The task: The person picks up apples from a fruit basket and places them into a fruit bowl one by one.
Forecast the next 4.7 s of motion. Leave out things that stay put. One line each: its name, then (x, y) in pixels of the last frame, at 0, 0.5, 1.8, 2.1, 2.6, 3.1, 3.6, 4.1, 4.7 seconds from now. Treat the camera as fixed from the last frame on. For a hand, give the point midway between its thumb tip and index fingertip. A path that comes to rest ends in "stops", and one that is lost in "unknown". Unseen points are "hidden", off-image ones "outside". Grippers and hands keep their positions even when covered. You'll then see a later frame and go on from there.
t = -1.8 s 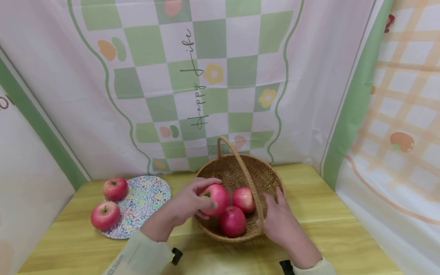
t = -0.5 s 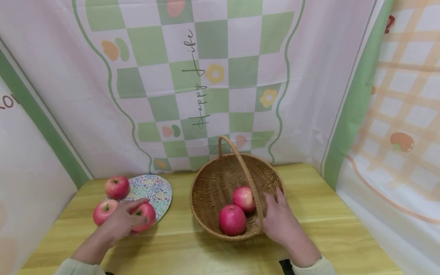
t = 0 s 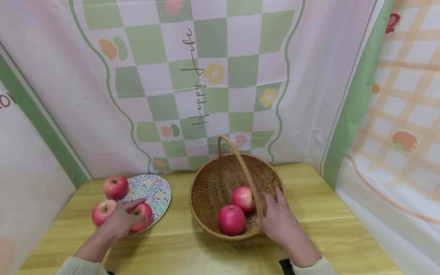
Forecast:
left hand: (155, 208) (154, 204) (151, 199) (156, 196) (179, 192) (212, 194) (242, 193) (250, 191) (255, 194)

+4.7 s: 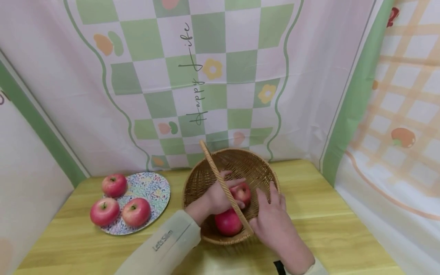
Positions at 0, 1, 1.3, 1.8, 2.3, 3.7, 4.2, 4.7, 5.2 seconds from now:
red apple: (239, 196) (234, 193) (233, 192) (231, 191) (230, 188) (222, 190) (215, 192) (203, 192) (166, 177)
left hand: (254, 192) (249, 188) (248, 190) (248, 189) (246, 186) (237, 184) (230, 187) (218, 187) (180, 172)

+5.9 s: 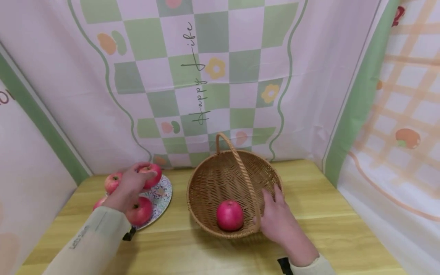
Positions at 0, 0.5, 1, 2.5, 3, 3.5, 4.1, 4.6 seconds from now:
red apple: (150, 175) (139, 169) (140, 171) (148, 174) stops
left hand: (163, 167) (150, 161) (151, 164) (153, 174) (155, 162) (173, 162) (201, 175) (221, 188)

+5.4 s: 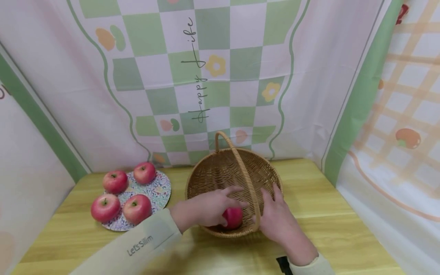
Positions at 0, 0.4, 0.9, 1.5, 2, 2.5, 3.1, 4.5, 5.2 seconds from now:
red apple: (231, 215) (232, 215) (226, 204) (222, 201) (224, 199) (225, 198) (226, 197) (224, 193) (183, 182)
left hand: (247, 215) (246, 222) (239, 206) (240, 205) (239, 200) (242, 201) (241, 197) (238, 188) (195, 175)

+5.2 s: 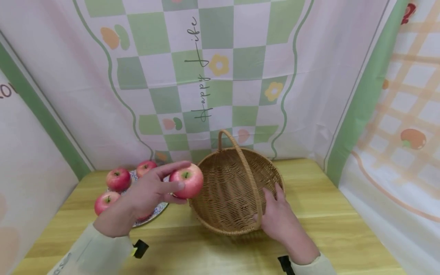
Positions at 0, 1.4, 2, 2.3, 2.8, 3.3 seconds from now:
red apple: (186, 181) (162, 181) (164, 183) (161, 183) (157, 184) (157, 184)
left hand: (198, 174) (175, 175) (175, 178) (171, 178) (162, 173) (166, 172)
right hand: (268, 200) (268, 200) (269, 200) (269, 200) (270, 199) (282, 195)

